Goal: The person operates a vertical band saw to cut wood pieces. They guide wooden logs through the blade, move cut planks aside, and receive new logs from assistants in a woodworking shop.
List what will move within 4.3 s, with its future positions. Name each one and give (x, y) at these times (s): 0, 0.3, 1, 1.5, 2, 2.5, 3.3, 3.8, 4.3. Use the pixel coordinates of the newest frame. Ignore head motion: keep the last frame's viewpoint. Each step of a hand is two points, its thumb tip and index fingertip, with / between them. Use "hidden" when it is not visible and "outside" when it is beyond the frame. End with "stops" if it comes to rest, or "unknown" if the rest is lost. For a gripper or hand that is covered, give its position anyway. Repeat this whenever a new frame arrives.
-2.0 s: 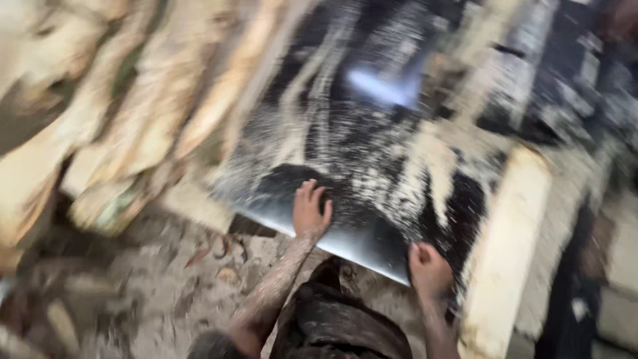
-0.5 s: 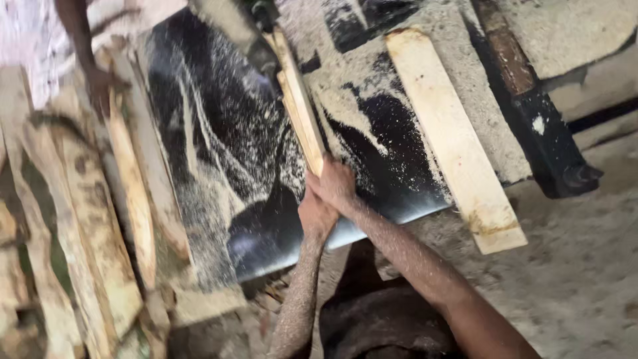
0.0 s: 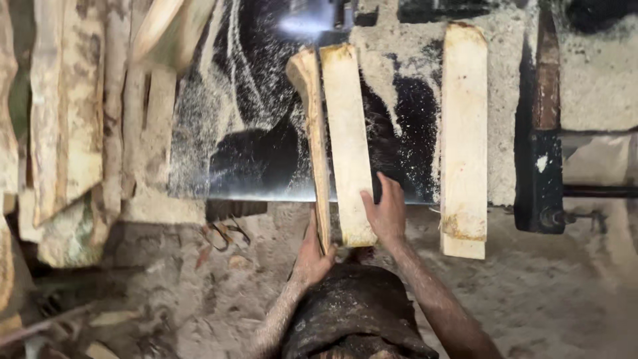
short bark-edged wood piece: (314, 140) (300, 144) outside outside stops
short pale plank: (347, 145) (354, 142) (404, 146) (489, 130) (491, 143) stops
long curved timber piece: hidden hidden outside outside outside (367, 20) (346, 55) (339, 101) (328, 157)
long slab with greenish bark: hidden hidden hidden hidden hidden hidden (359, 70) (354, 121) (352, 162)
left hand: (338, 247)/(308, 207) (290, 252)/(273, 215) (264, 71)/(227, 49) (300, 157)/(288, 140) (328, 152)/(308, 131) (357, 46)/(324, 21) (344, 127)/(306, 87) (344, 199)/(298, 153) (344, 294)/(295, 246)
right hand: (358, 194)/(380, 172) (342, 196)/(372, 167) (390, 187)/(417, 166) (455, 175)/(493, 148) (384, 162)/(391, 150) (349, 39)/(358, 39) (327, 127)/(354, 101) (323, 192)/(349, 163) (335, 272)/(350, 232)

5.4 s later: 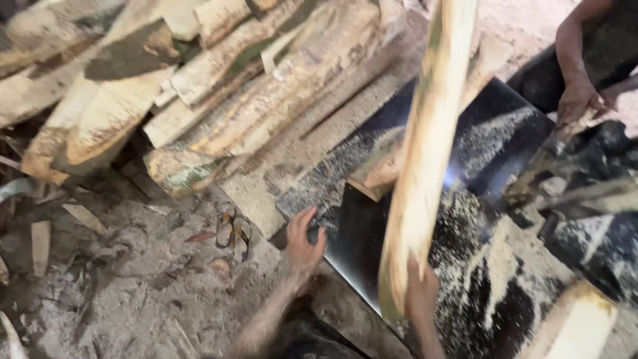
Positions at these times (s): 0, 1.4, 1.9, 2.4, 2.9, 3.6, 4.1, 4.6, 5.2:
short bark-edged wood piece: (548, 155) (503, 202) (463, 253) (403, 240) (341, 248) (256, 77) hidden hidden hidden
long curved timber piece: (389, 165) (389, 165) (389, 165) (389, 165) (389, 165) (389, 165) (389, 165) (389, 165) (488, 184)
short yellowish offcut slab: hidden (510, 211) (461, 266) (437, 316) (298, 23) hidden hidden hidden hidden
left hand: (322, 229)/(313, 209) (458, 275)/(464, 232) (382, 321)/(397, 299) (387, 239)/(391, 244) (336, 255)/(337, 251) (286, 159)/(293, 155) (357, 219)/(364, 201) (480, 217)/(463, 187) (489, 213)/(497, 172)
right hand: (412, 263)/(408, 258) (478, 231)/(482, 241) (410, 306)/(416, 311) outside (317, 81)/(309, 76) (474, 255)/(469, 243) (429, 290)/(435, 286) (497, 242)/(491, 239) (477, 201)/(481, 193)

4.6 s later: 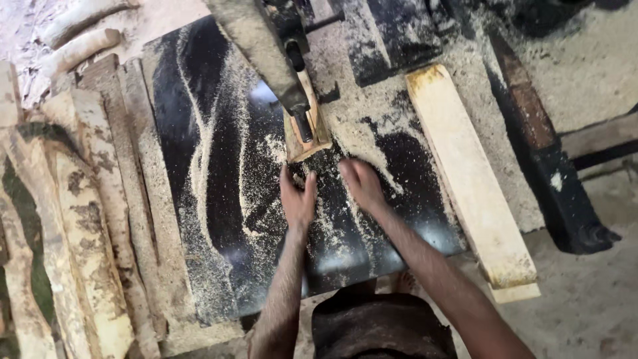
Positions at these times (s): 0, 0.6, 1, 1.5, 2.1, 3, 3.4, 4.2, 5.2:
long curved timber piece: (305, 120) (299, 124) (297, 143) (298, 175) (296, 225) (236, 222) (183, 170) (155, 182) (155, 182)
long plank with reddish stain: hidden (311, 138) (309, 159) (312, 187) (312, 232) (358, 209) (366, 239) (426, 174) (438, 207)
left hand: (312, 175)/(281, 168) (318, 153)/(282, 125) (326, 186)/(295, 163) (339, 237)/(298, 209) outside/(289, 319) (254, 306)/(219, 290) (219, 227)/(193, 212) (322, 298)/(317, 277) (286, 158)/(240, 143)
right hand: (345, 166)/(346, 161) (307, 152)/(305, 136) (310, 193)/(312, 169) (318, 238)/(319, 214) outside/(322, 307) (372, 315)/(395, 272) (386, 350)/(409, 299) (428, 286)/(453, 251) (287, 148)/(285, 148)

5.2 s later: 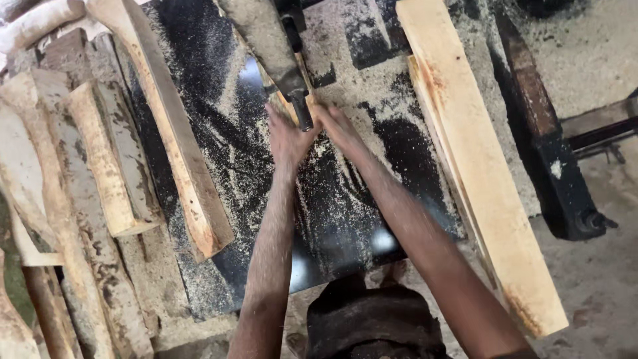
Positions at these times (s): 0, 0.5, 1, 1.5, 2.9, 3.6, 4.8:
long curved timber piece: (169, 135) (169, 135) (169, 135) (169, 135) (169, 135) (169, 135) (274, 148)
knobbly mottled log: (284, 90) (294, 137) (299, 187) (300, 239) (179, 155) stops
mottled bark offcut slab: hidden (312, 133) (318, 189) (336, 214) hidden hidden hidden
left hand: (317, 122)/(268, 106) (328, 173)/(269, 150) (339, 249)/(279, 222) (371, 339)/(313, 307) (226, 331)/(206, 323) (304, 229)/(286, 211) (338, 225)/(290, 191)
right hand: (321, 110)/(314, 112) (307, 177)/(307, 152) (321, 254)/(322, 221) (358, 311)/(374, 270) outside/(113, 357) (335, 206)/(339, 196) (287, 186)/(300, 167)

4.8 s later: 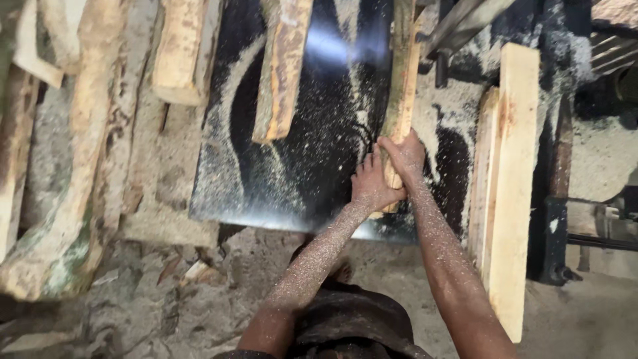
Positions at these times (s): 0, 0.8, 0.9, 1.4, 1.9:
long curved timber piece: (397, 100) (372, 242) (359, 255) (288, 172) (281, 99)
long pale curved plank: (409, 95) (383, 218) (380, 225) (384, 202) (425, 235)
left hand: (410, 194)/(374, 145) (362, 351)/(329, 285) (350, 345)/(324, 293) (283, 238)/(258, 212) (323, 187)/(317, 162)
right hand: (381, 139)/(396, 130) (344, 283)/(368, 263) (372, 281)/(376, 266) (373, 311)/(412, 282) (402, 328)/(432, 295)

